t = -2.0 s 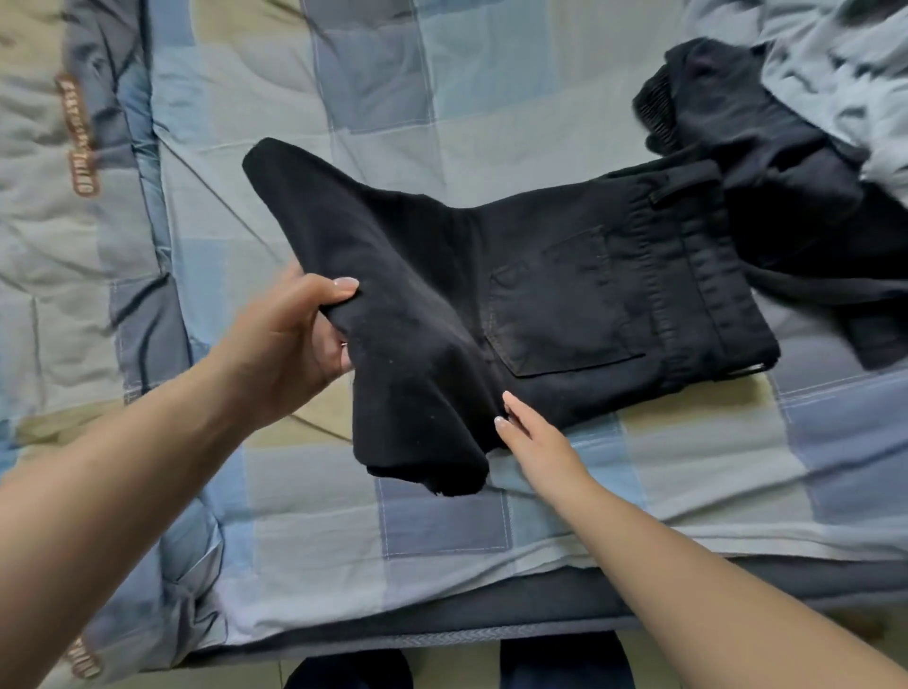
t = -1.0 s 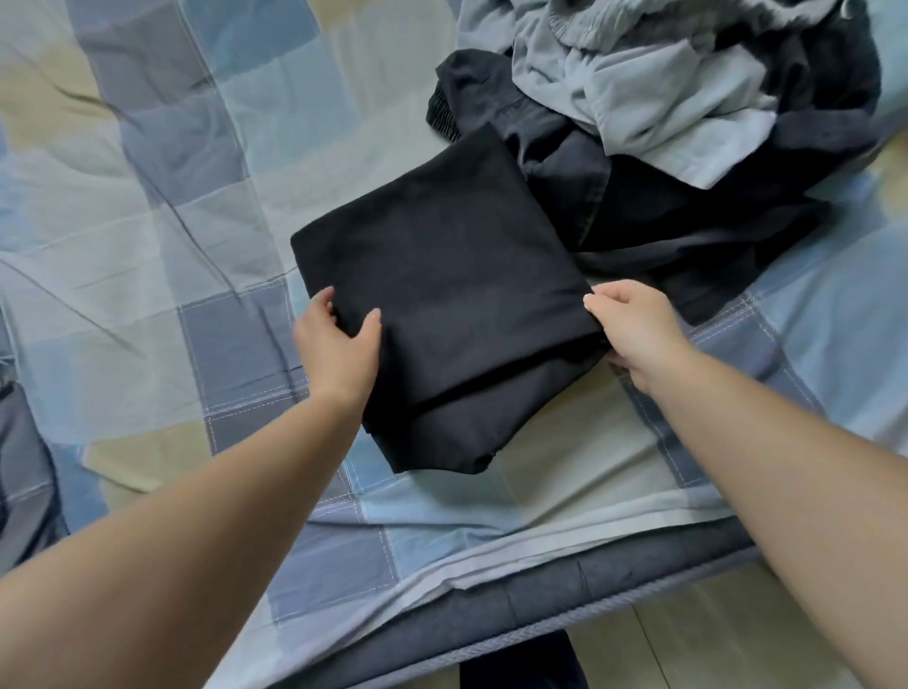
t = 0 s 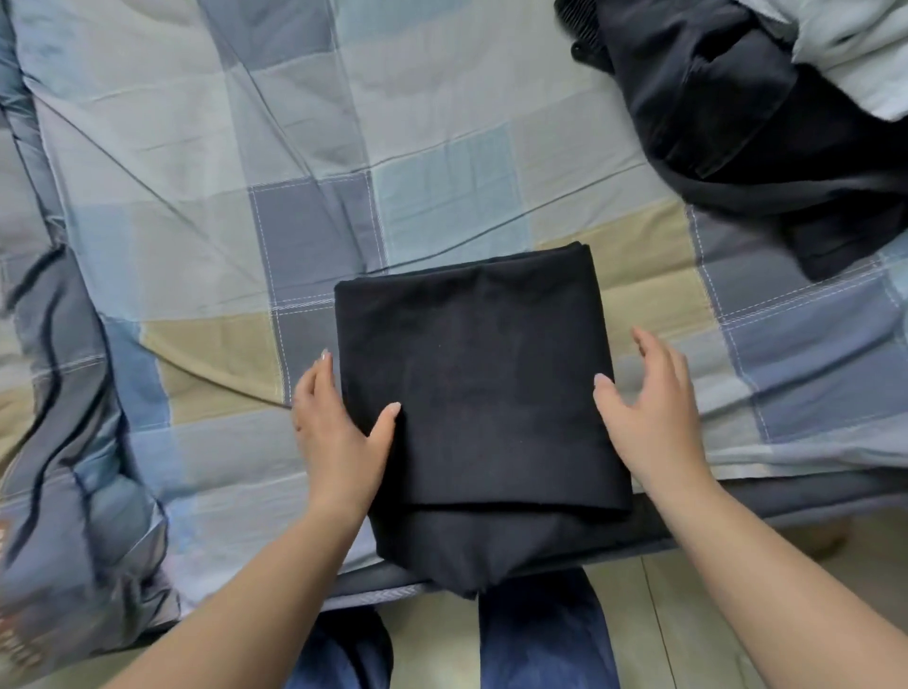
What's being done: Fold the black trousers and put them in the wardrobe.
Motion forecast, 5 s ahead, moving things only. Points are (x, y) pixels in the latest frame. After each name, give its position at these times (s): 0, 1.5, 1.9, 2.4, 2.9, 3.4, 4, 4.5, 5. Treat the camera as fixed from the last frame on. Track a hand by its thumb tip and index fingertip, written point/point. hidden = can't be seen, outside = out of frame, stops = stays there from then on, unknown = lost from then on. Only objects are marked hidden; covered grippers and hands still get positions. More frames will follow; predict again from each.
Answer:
black trousers: (480, 412) (482, 407) (486, 478) hidden hidden hidden hidden hidden hidden
left hand: (393, 402)/(332, 355) (392, 403)/(386, 397) (366, 449)/(372, 412) unknown
right hand: (598, 371)/(628, 326) (557, 380)/(563, 372) (602, 473)/(610, 448) unknown

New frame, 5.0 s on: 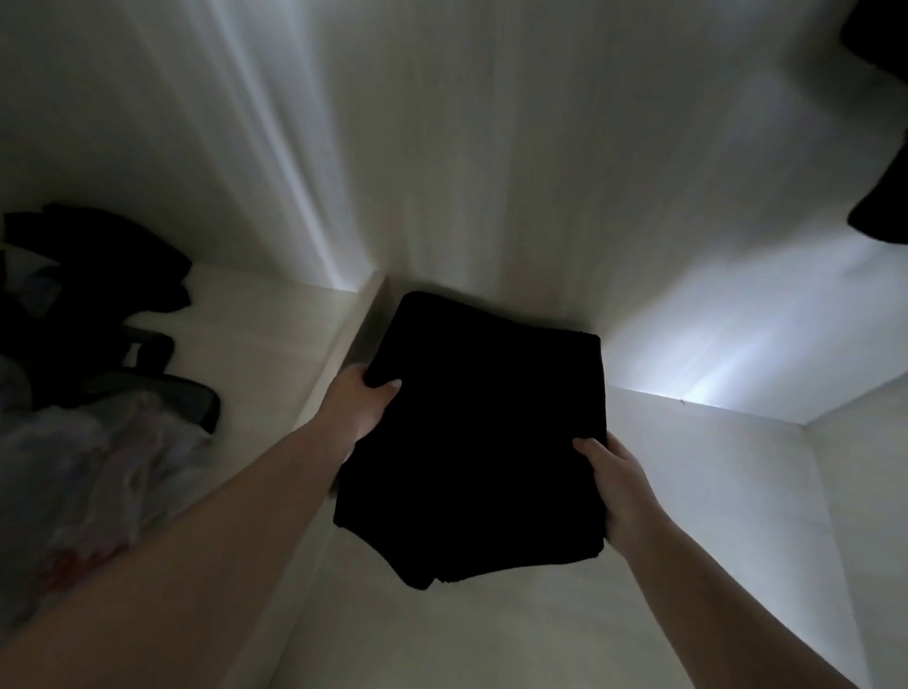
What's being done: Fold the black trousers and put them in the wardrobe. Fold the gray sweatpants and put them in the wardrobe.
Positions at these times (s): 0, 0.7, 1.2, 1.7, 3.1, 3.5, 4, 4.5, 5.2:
left hand: (396, 379)/(393, 375) (453, 378)/(422, 326) (462, 441)/(423, 383) (414, 453)/(381, 419) unknown
right hand: (570, 441)/(559, 425) (505, 387)/(546, 342) (483, 454)/(524, 403) (507, 447)/(519, 417) unknown

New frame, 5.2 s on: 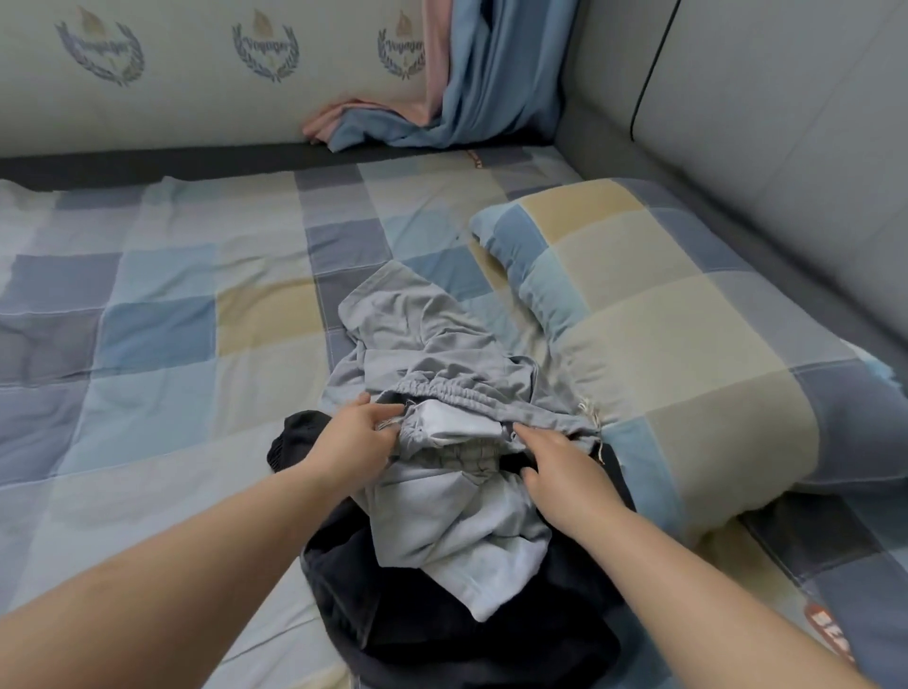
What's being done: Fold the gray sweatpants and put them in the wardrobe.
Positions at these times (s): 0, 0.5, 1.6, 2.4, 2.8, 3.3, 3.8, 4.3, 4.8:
gray drawstring sweatpants: (451, 440) (452, 425) hidden hidden hidden hidden hidden hidden outside
left hand: (397, 420)/(407, 404) (345, 370)/(357, 354) unknown
right hand: (526, 459)/(511, 414) (542, 432)/(540, 428) unknown

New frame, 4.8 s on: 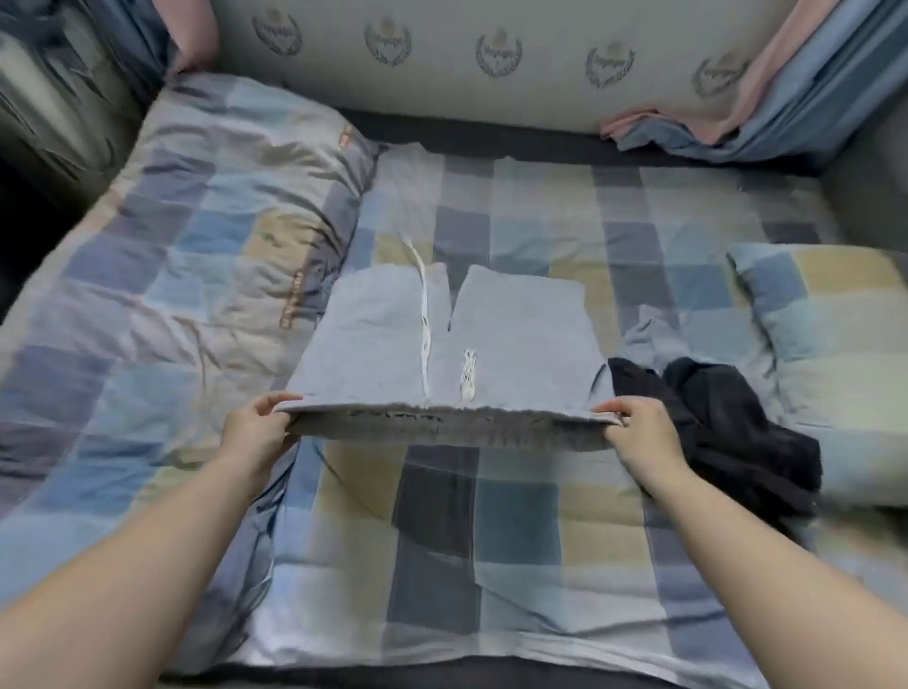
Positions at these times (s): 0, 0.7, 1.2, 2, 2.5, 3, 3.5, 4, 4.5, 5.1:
gray drawstring sweatpants: (454, 355) (435, 475) (445, 469) (394, 449) (454, 476) (513, 479) (522, 472) (524, 475) (513, 481) (495, 566)
left hand: (285, 417)/(301, 402) (301, 636)/(309, 622) (325, 617)/(321, 607) (354, 592)/(354, 547) (480, 568)/(473, 514) (573, 587)/(584, 543) (551, 574)/(546, 541) (458, 600)/(472, 571) (440, 604)/(453, 581) outside/(441, 688)
right hand: (615, 431)/(595, 416) (555, 634)/(546, 624) (411, 519)/(411, 499) (318, 444)/(328, 432) (439, 395)/(436, 374) (581, 427)/(584, 403) (570, 468)/(581, 449) (556, 578)/(554, 576) (537, 602)/(527, 604) outside

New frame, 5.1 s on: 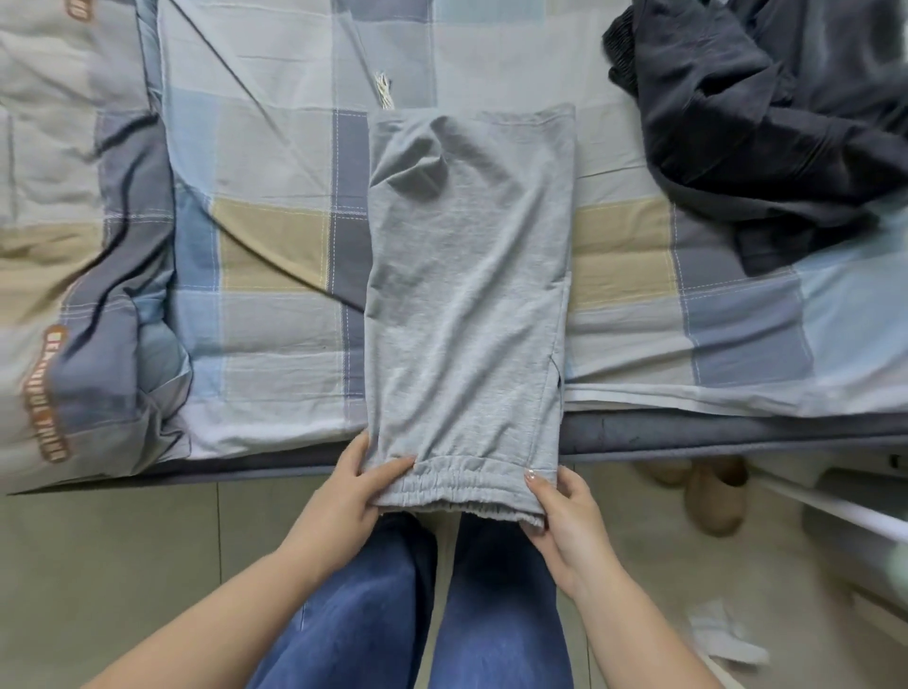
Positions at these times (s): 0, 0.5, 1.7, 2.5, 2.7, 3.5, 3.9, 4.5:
gray drawstring sweatpants: (468, 313) (468, 264) (467, 220) (470, 217) (472, 212) (475, 215) (505, 225) hidden
left hand: (364, 501)/(411, 449) (413, 386)/(402, 308) (354, 282)/(362, 299) (388, 132)/(384, 130) (465, 175)/(462, 133) (434, 186)/(410, 195) (430, 170)/(418, 184) unknown
right hand: (524, 473)/(528, 460) (580, 329)/(563, 325) (561, 250)/(565, 273) (558, 145)/(548, 137) (487, 185)/(489, 144) (531, 189)/(540, 198) (588, 201)/(597, 198) unknown

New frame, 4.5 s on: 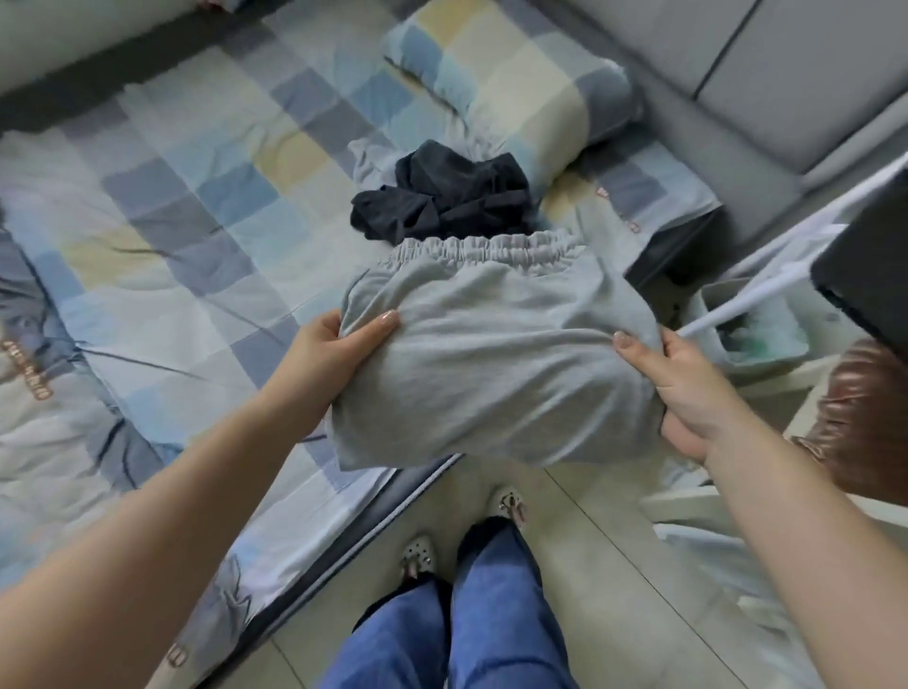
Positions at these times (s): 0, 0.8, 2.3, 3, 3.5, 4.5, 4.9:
gray drawstring sweatpants: (499, 358) outside outside outside outside outside outside
left hand: (398, 308)/(397, 315) outside outside outside outside outside outside

